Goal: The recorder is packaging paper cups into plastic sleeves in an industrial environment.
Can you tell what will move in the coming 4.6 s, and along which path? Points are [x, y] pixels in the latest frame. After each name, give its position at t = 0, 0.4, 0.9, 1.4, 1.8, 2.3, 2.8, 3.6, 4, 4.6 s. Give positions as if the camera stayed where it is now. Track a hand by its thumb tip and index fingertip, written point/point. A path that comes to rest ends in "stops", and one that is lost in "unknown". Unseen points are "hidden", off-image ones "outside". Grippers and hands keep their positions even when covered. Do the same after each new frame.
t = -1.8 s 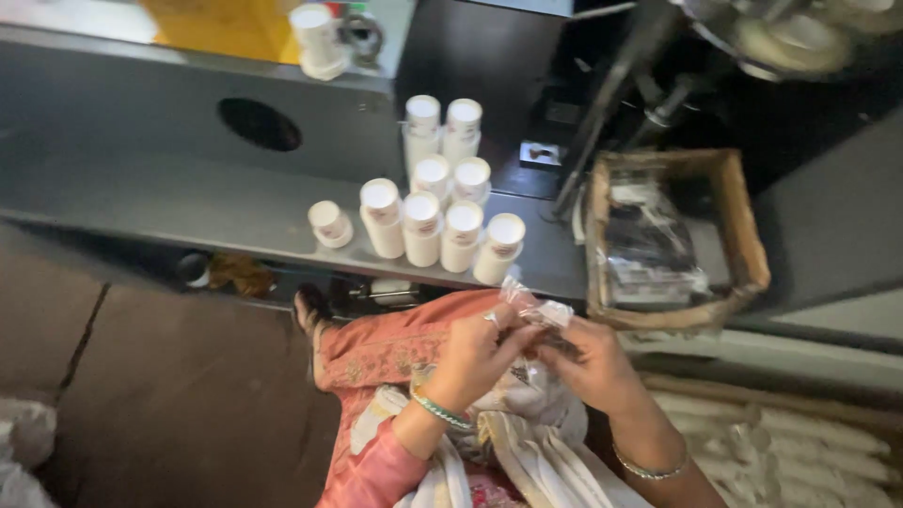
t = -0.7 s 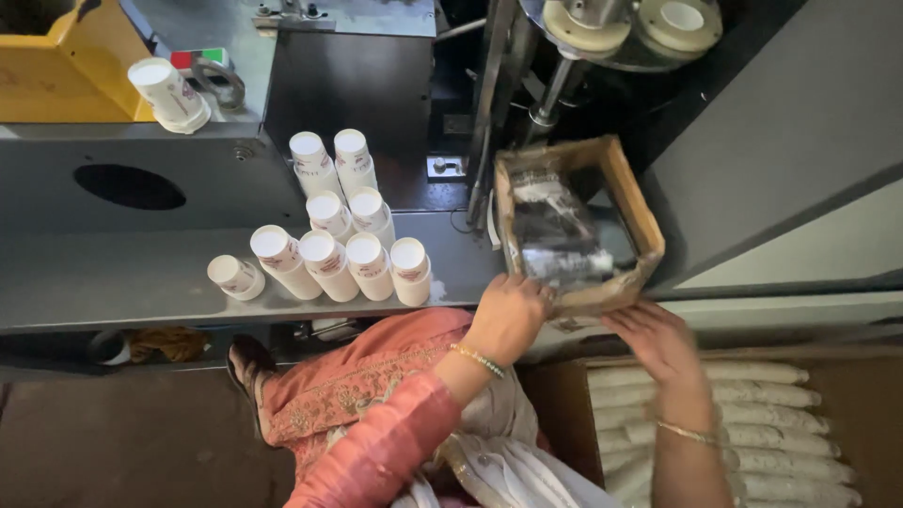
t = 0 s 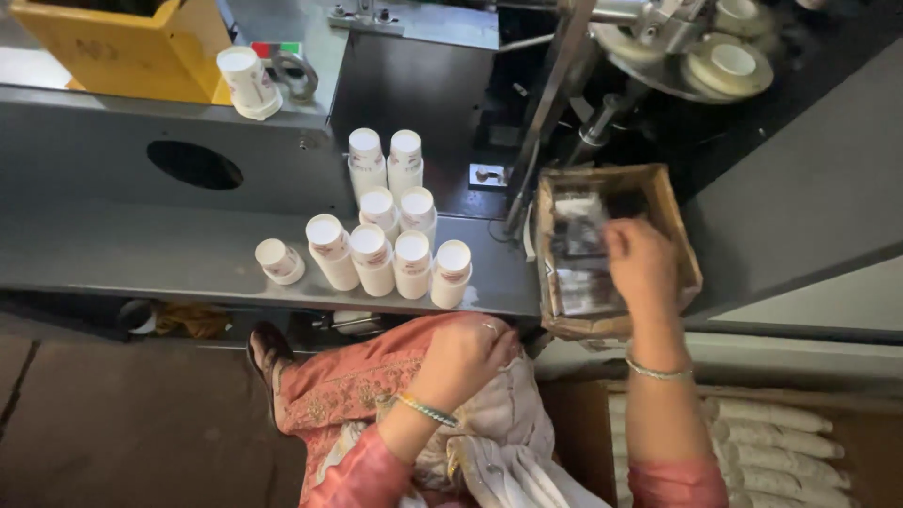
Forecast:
clear printed plastic sleeve: hidden hidden [622, 234] [503, 330] [506, 353] [487, 352] [483, 344] [450, 357] [444, 386] [432, 370]
left hand: [514, 339]/[502, 343] [494, 328]/[490, 325] [486, 332]/[486, 320] [500, 352]/[495, 334] [485, 370]/[475, 366] [487, 392]/[490, 369] [438, 371]/[442, 367] [382, 340]/[385, 337] [414, 358]/[417, 353] [366, 340]/[372, 338]
right hand: [608, 235]/[608, 228] [609, 239]/[616, 227] [646, 215]/[644, 217] [534, 303]/[524, 303] [513, 317]/[505, 306] [513, 320]/[513, 318] [534, 304]/[548, 302] [544, 303]/[539, 290] [462, 372]/[458, 366] [485, 395]/[476, 390]

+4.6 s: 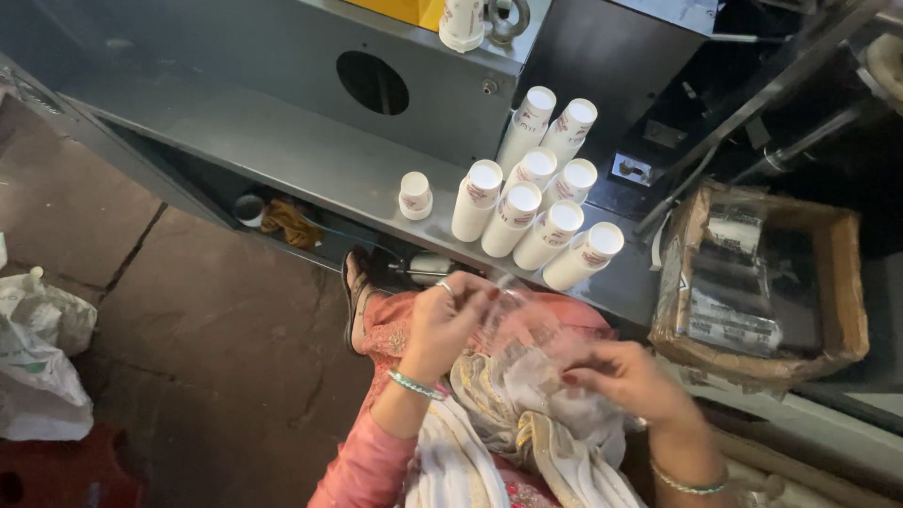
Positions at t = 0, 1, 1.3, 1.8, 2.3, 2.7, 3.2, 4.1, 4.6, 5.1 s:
open cardboard box: [762, 284] [762, 284] [762, 284] [762, 284] [798, 273] [788, 276] [779, 279] stops
clear printed plastic sleeve: [533, 339] [559, 323] [613, 362] [687, 372] [699, 362] [695, 364] hidden hidden hidden hidden
clear printed plastic sleeve: hidden hidden hidden hidden hidden hidden hidden [719, 315] [629, 324] [561, 321]
left hand: [485, 290]/[490, 291] [529, 307]/[520, 291] [604, 379]/[597, 355] [655, 353]/[639, 351] [708, 337]/[678, 327] [653, 319]/[656, 316] [655, 303]/[653, 298] [640, 306]/[633, 288] [591, 303]/[590, 299] [539, 271]/[538, 270]
right hand: [574, 380]/[564, 372] [588, 341]/[611, 348] [634, 350]/[632, 351] [713, 388]/[713, 380] [686, 361]/[689, 361] [758, 374]/[765, 351] [827, 369]/[812, 358] [744, 313]/[742, 306] [685, 335]/[682, 326] [598, 367]/[586, 357]

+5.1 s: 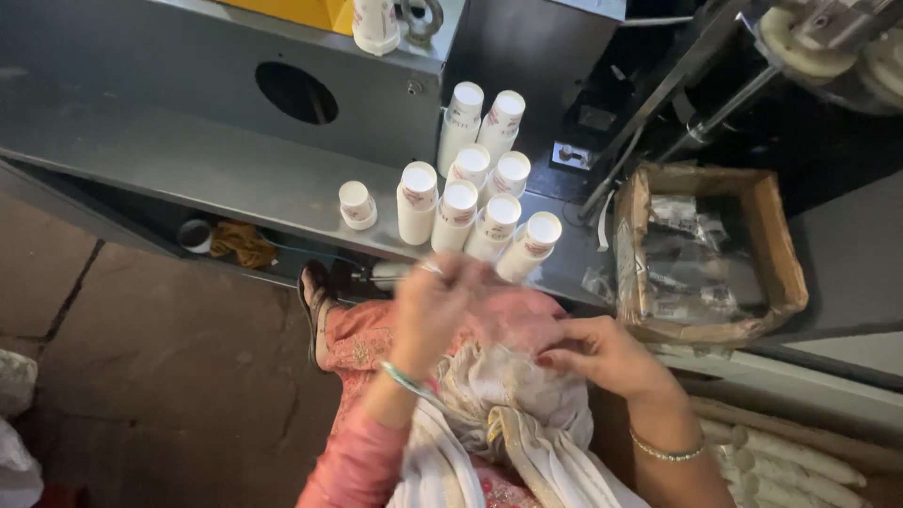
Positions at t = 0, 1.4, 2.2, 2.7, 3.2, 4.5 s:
clear printed plastic sleeve: [511, 317] [565, 363] [618, 369] [630, 341] [621, 352] hidden
left hand: [479, 271]/[478, 271] [562, 321]/[562, 317] [636, 333]/[645, 312] [654, 309]/[646, 298] [608, 326]/[620, 313] [519, 321]/[523, 314]
right hand: [553, 357]/[541, 349] [575, 356]/[568, 326] [601, 352]/[601, 353] [689, 330]/[691, 315] [745, 300]/[743, 282] [615, 311]/[611, 301]

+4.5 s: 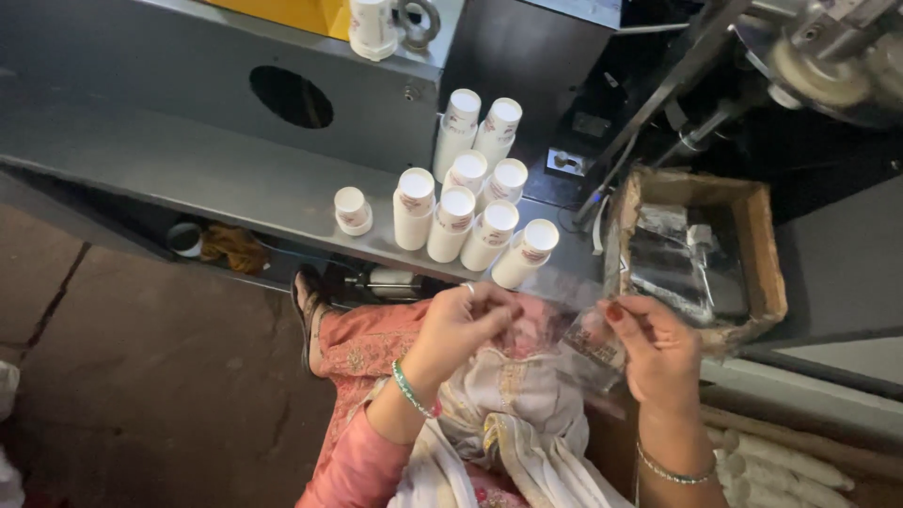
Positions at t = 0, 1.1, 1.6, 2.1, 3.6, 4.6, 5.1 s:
open cardboard box: [694, 258] [694, 258] [694, 258] [694, 258] [733, 250] [695, 246] [707, 254]
clear printed plastic sleeve: [576, 332] [584, 310] [565, 393] [574, 397] [691, 343] [701, 357] [701, 357]
left hand: [517, 322]/[521, 315] [548, 337]/[553, 328] [542, 335]/[551, 328] [547, 324]/[519, 338] [668, 309]/[645, 292] [613, 319]/[598, 305] [594, 318]/[575, 317]
right hand: [612, 316]/[609, 306] [614, 317]/[617, 304] [581, 334]/[595, 306] [568, 364]/[567, 366] [695, 332]/[694, 316] [763, 279]/[761, 270] [654, 246]/[659, 238]

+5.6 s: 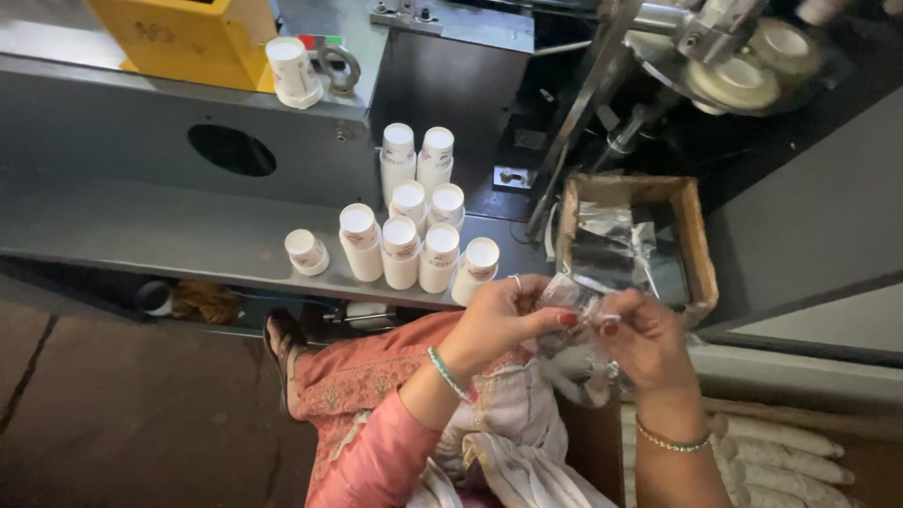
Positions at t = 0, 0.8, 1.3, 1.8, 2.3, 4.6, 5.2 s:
clear printed plastic sleeve: [576, 325] [463, 308] [449, 309] [477, 391] [506, 370] hidden hidden
bundle of plastic sleeves: hidden hidden [614, 264] [614, 264] [607, 248] hidden [402, 351]
left hand: [564, 309]/[559, 292] [398, 249]/[383, 260] [370, 262]/[360, 278] [486, 343]/[474, 301] [498, 351]/[502, 353] unknown
right hand: [611, 325]/[606, 323] [560, 335]/[551, 333] [558, 320]/[548, 319] [511, 383]/[524, 379] [590, 276]/[590, 259] unknown

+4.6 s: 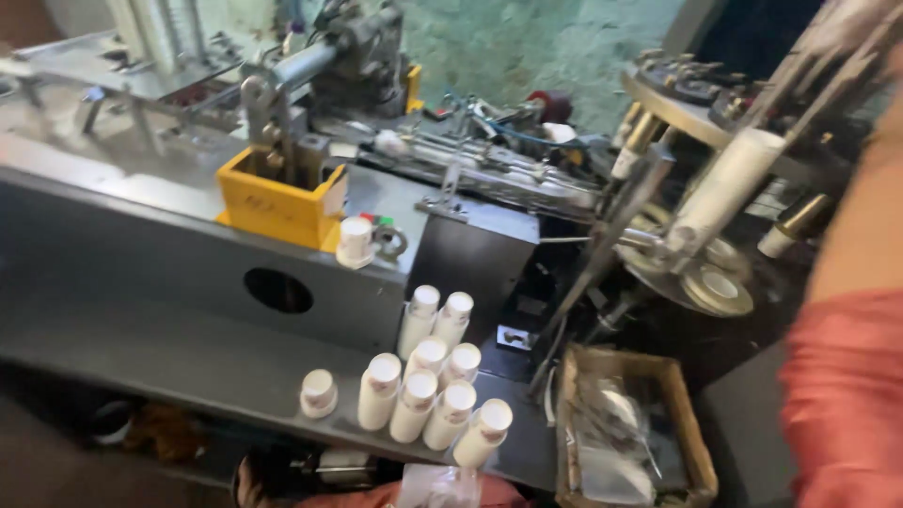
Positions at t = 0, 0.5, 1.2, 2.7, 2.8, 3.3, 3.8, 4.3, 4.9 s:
tall stack of paper cups: hidden [745, 237] [430, 282] [418, 306] stops

